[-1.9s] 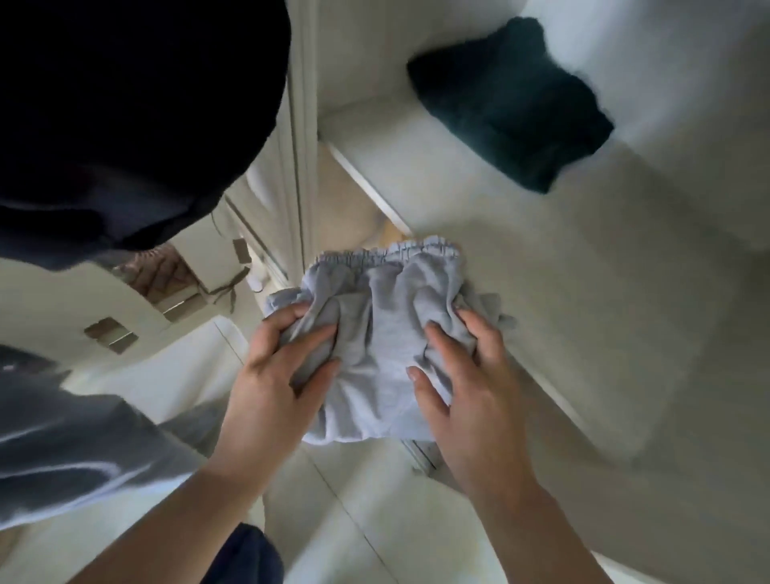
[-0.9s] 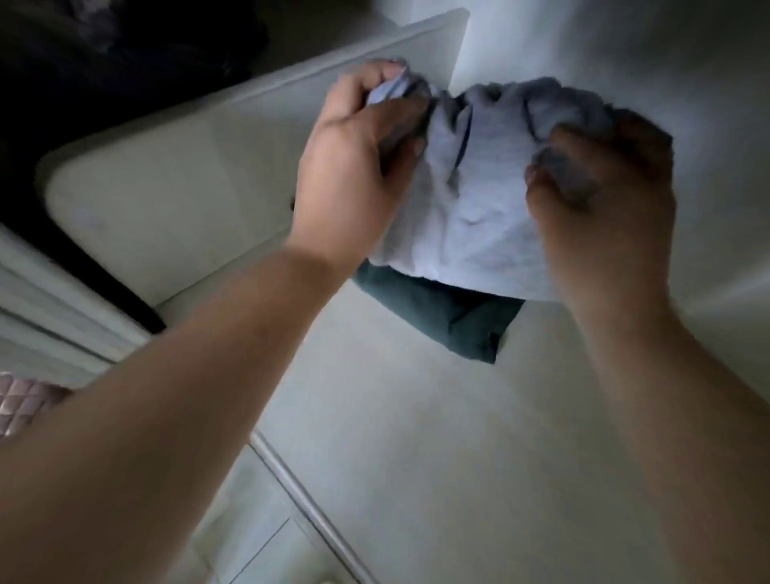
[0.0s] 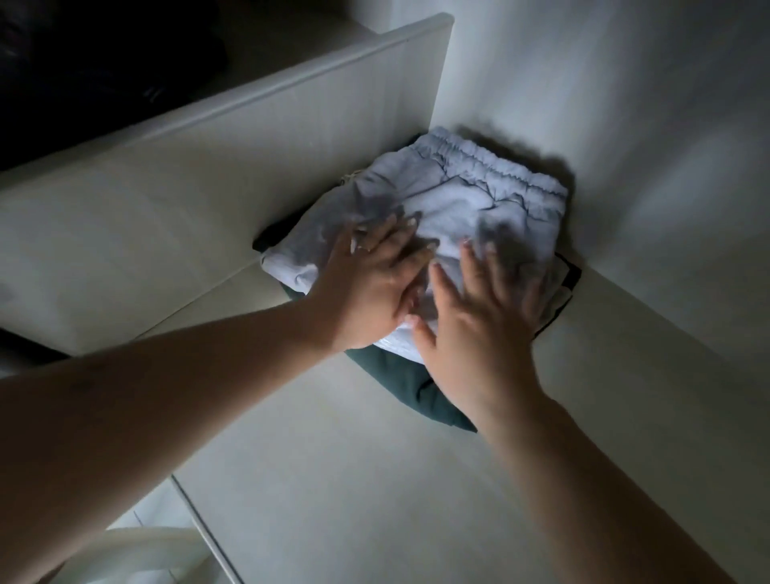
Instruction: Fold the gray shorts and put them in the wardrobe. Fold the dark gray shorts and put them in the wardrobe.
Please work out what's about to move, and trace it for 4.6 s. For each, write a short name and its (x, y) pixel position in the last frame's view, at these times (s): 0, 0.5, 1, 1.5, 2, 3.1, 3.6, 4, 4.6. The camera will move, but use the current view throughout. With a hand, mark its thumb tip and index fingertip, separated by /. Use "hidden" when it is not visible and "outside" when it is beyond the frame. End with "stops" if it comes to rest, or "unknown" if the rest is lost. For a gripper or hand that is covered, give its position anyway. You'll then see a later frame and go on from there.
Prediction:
left hand: (420, 281)/(425, 239) (396, 297)/(389, 251) outside/(295, 508) unknown
right hand: (415, 319)/(437, 263) (407, 315)/(435, 271) outside/(390, 532) unknown

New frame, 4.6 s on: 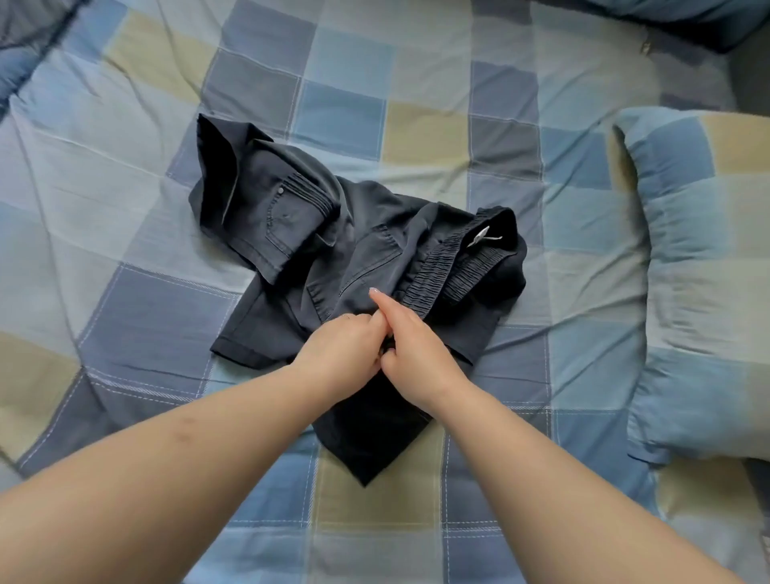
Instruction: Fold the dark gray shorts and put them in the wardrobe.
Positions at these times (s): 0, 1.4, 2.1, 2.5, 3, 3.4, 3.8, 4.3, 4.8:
dark gray cargo shorts: (361, 283) hidden hidden hidden hidden hidden (48, 440) (184, 383) (178, 392)

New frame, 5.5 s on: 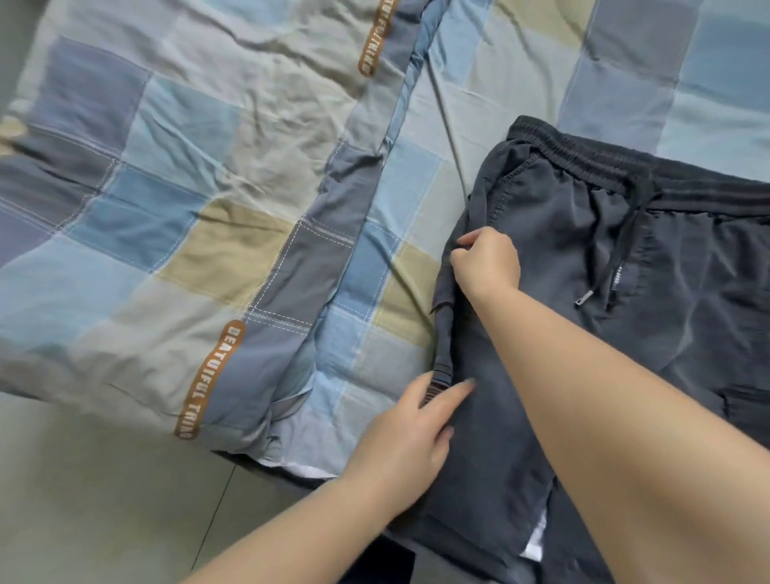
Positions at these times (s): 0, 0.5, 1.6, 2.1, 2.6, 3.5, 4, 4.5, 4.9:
dark gray cargo shorts: (590, 355) (666, 405) (684, 393) (708, 426) (674, 457) outside outside (748, 313) (748, 313)
left hand: (450, 423)/(473, 374) (734, 583)/outside (571, 563)/(527, 520) (592, 556)/(580, 561) outside (649, 384)/(636, 394) (712, 181)/(696, 193) (721, 333)/(728, 284) (630, 322)/(610, 267)
right hand: (467, 249)/(459, 242) (731, 312)/(737, 278) outside outside outside outside outside (724, 332)/(751, 287) (758, 359)/outside

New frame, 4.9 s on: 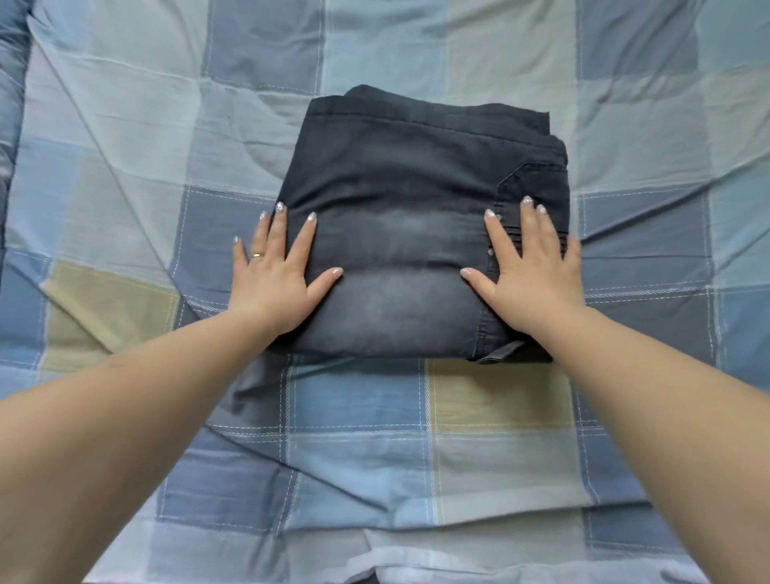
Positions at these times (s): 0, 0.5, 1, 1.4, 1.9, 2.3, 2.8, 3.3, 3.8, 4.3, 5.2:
dark gray cargo shorts: (415, 229) (422, 231) (410, 297) (344, 529) hidden hidden hidden hidden hidden hidden hidden
left hand: (338, 269)/(309, 214) (374, 250)/(333, 169) (343, 308)/(336, 237) (282, 453)/(301, 367) outside unknown
right hand: (464, 267)/(494, 209) (465, 273)/(513, 191) (466, 329)/(495, 270) (445, 537)/(490, 467) outside unknown

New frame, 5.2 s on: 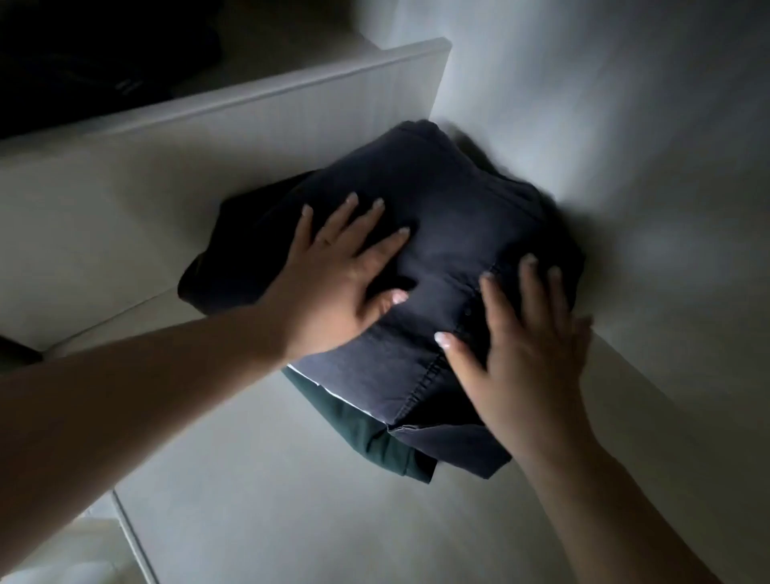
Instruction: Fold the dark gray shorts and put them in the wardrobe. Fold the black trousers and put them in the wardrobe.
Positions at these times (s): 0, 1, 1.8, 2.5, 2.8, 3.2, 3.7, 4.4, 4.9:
dark gray cargo shorts: (409, 289) (282, 349) (282, 349) (282, 349) (282, 349) (282, 349) hidden hidden hidden
left hand: (404, 294)/(400, 230) (319, 370)/(330, 314) unknown
right hand: (440, 332)/(483, 278) (389, 394)/(413, 339) unknown

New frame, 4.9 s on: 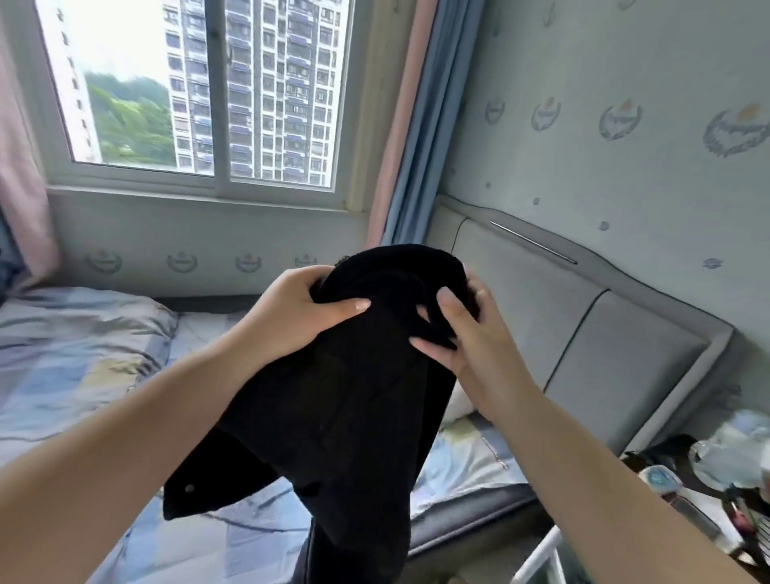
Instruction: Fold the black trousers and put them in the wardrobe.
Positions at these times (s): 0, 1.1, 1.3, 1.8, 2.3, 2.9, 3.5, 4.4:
black trousers: (349, 409) (241, 303) (237, 329) (94, 347) outside (77, 208) (307, 162) (16, 456)
left hand: (370, 300)/(366, 295) (134, 151)/(158, 161) (99, 142)/(126, 142) outside outside outside (95, 101)/(108, 117) outside
right hand: (431, 288)/(448, 267) (274, 202)/(269, 181) (256, 254)/(247, 233) (224, 341)/(234, 317) (193, 298)/(172, 301) (220, 48)/(206, 19) (376, 9)/outside (43, 321)/(19, 323)

